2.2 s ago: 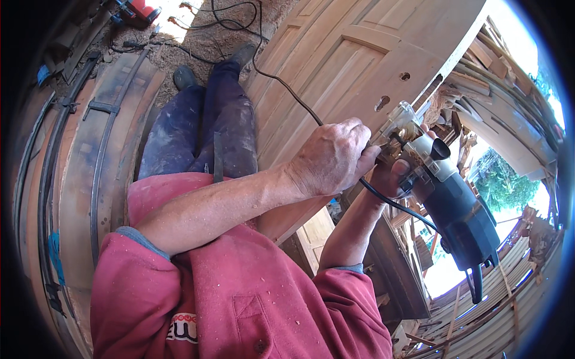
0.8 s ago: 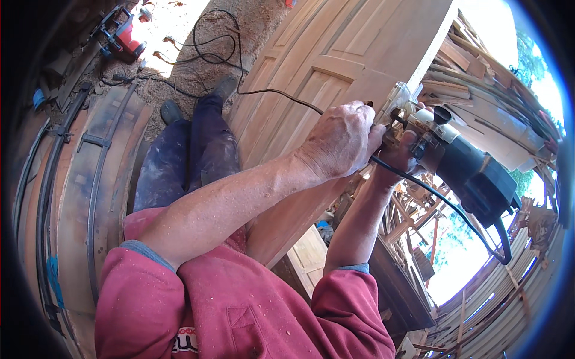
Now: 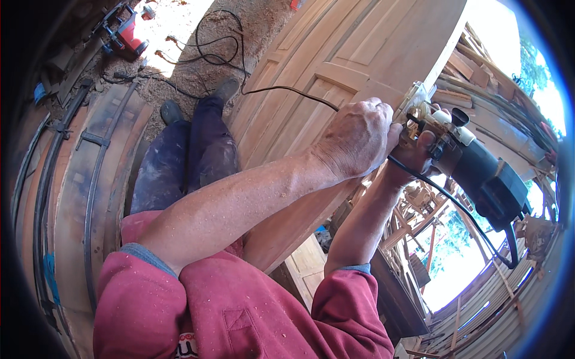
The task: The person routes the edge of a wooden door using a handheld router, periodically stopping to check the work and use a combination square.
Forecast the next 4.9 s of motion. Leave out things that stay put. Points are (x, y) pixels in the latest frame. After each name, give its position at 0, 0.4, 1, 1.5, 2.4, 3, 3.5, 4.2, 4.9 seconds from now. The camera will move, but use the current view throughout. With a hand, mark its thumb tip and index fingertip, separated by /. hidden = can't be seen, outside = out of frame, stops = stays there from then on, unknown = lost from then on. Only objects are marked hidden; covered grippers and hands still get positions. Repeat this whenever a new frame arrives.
dark teal corded handheld router: (467, 162) (468, 168) (467, 169) (469, 162) (471, 162) (473, 158) (474, 158) (476, 151) (470, 160)
right hand: (426, 132)/(456, 122) (428, 136)/(453, 119) (428, 135)/(451, 118) (429, 132)/(451, 118) (429, 130)/(452, 116) (431, 127)/(454, 116) (432, 128)/(455, 116) (434, 123)/(456, 113) (429, 130)/(449, 116)

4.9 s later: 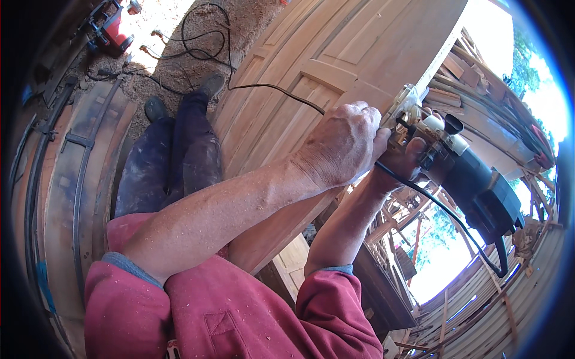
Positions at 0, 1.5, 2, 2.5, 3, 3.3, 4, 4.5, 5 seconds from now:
dark teal corded handheld router: (460, 169) (452, 180) (438, 197) (424, 211) (408, 225) (401, 233) (400, 238) stops
right hand: (419, 137)/(440, 121) (411, 151)/(436, 133) (396, 168)/(422, 143) (378, 185)/(413, 155) (365, 202)/(402, 169) (359, 216)/(395, 176) (354, 218)/(392, 182) (352, 221)/(389, 184) (353, 222)/(389, 186)

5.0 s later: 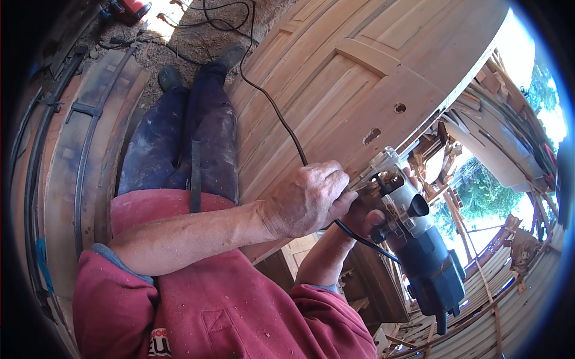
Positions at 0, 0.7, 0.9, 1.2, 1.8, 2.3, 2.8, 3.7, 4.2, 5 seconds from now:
dark teal corded handheld router: (417, 242) (417, 243) (416, 244) (420, 239) (422, 240) (435, 224) (443, 176) (467, 191) (434, 162) (225, 358)
left hand: (351, 197)/(338, 190) (350, 198)/(338, 191) (350, 199)/(339, 191) (353, 196)/(341, 188) (358, 194)/(344, 187) (366, 181)/(353, 173) (413, 161)/(406, 141) (505, 248)/(518, 246) unknown
right hand: (378, 217)/(414, 184) (378, 219)/(411, 183) (377, 219)/(414, 185) (380, 213)/(416, 179) (383, 213)/(419, 181) (399, 196)/(431, 161) (397, 152)/(426, 147) (405, 139)/(429, 132) (414, 179)/(466, 191) unknown

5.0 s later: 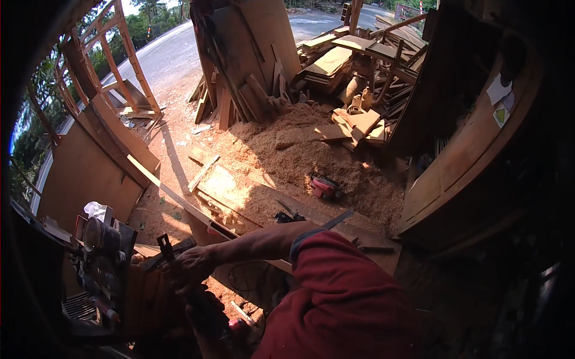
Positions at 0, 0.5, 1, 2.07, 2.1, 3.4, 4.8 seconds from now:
dark teal corded handheld router: (198, 296) (190, 316) (235, 347) (240, 342) (240, 341) (253, 348) (257, 349)
left hand: (187, 304)/(202, 291) (211, 329)/(202, 317) (251, 352)/(245, 347) (253, 347)/(250, 345) (253, 346)/(250, 345) (268, 354)/(260, 353) (273, 355)/(258, 348)
right hand: (191, 286)/(182, 291) (286, 251)/(284, 245) (265, 254)/(264, 253) (247, 247)/(249, 247) (247, 246)/(249, 247) (310, 267)/(315, 270) (305, 257)/(306, 258)

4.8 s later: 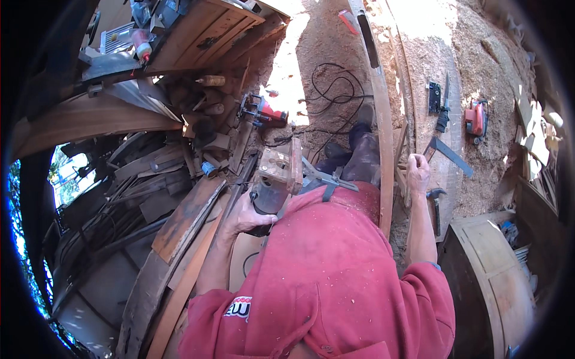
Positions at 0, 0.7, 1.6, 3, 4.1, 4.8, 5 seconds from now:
dark teal corded handheld router: (270, 193) (260, 198) (274, 181) (273, 190) (254, 175) (246, 121) (268, 113)
claw hammer with black handle: (437, 206) (436, 210) (463, 183) (370, 108) (463, 161) (441, 196) (444, 197)
left hand: (277, 220)/(272, 190) (266, 222)/(261, 200) (284, 214)/(270, 171) (282, 207)/(264, 181) (259, 215)/(264, 178) (257, 163)/(259, 127) (274, 146)/(282, 121)
right hand: (412, 157)/(410, 157) (436, 188)/(430, 192) (463, 176)/(452, 171) (367, 165)/(385, 146) (451, 159)/(447, 157) (433, 185)/(431, 188) (450, 174)/(462, 174)

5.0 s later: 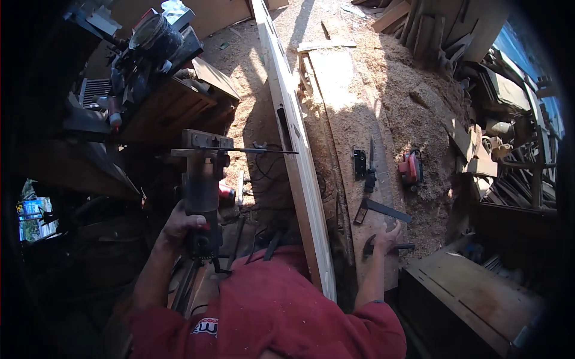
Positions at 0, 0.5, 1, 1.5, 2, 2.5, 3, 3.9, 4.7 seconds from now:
dark teal corded handheld router: (201, 197) (272, 186) (357, 128) (338, 127) (341, 123) (339, 124) (337, 119) (326, 117) (331, 121)
left hand: (204, 221)/(214, 203) (257, 168)/(285, 181) (279, 172)/(295, 179) (306, 161)/(305, 164) (314, 164)/(301, 149) (311, 161)/(309, 155) (306, 158)/(304, 155) (303, 157)/(302, 157) (301, 156)/(300, 157)
right hand: (386, 226)/(399, 223) (295, 169)/(284, 158) (330, 150)/(331, 137) (324, 151)/(326, 133) (329, 145)/(330, 122) (323, 149)/(329, 121) (328, 145)/(331, 117) (319, 142)/(325, 116) (319, 147)/(323, 120)

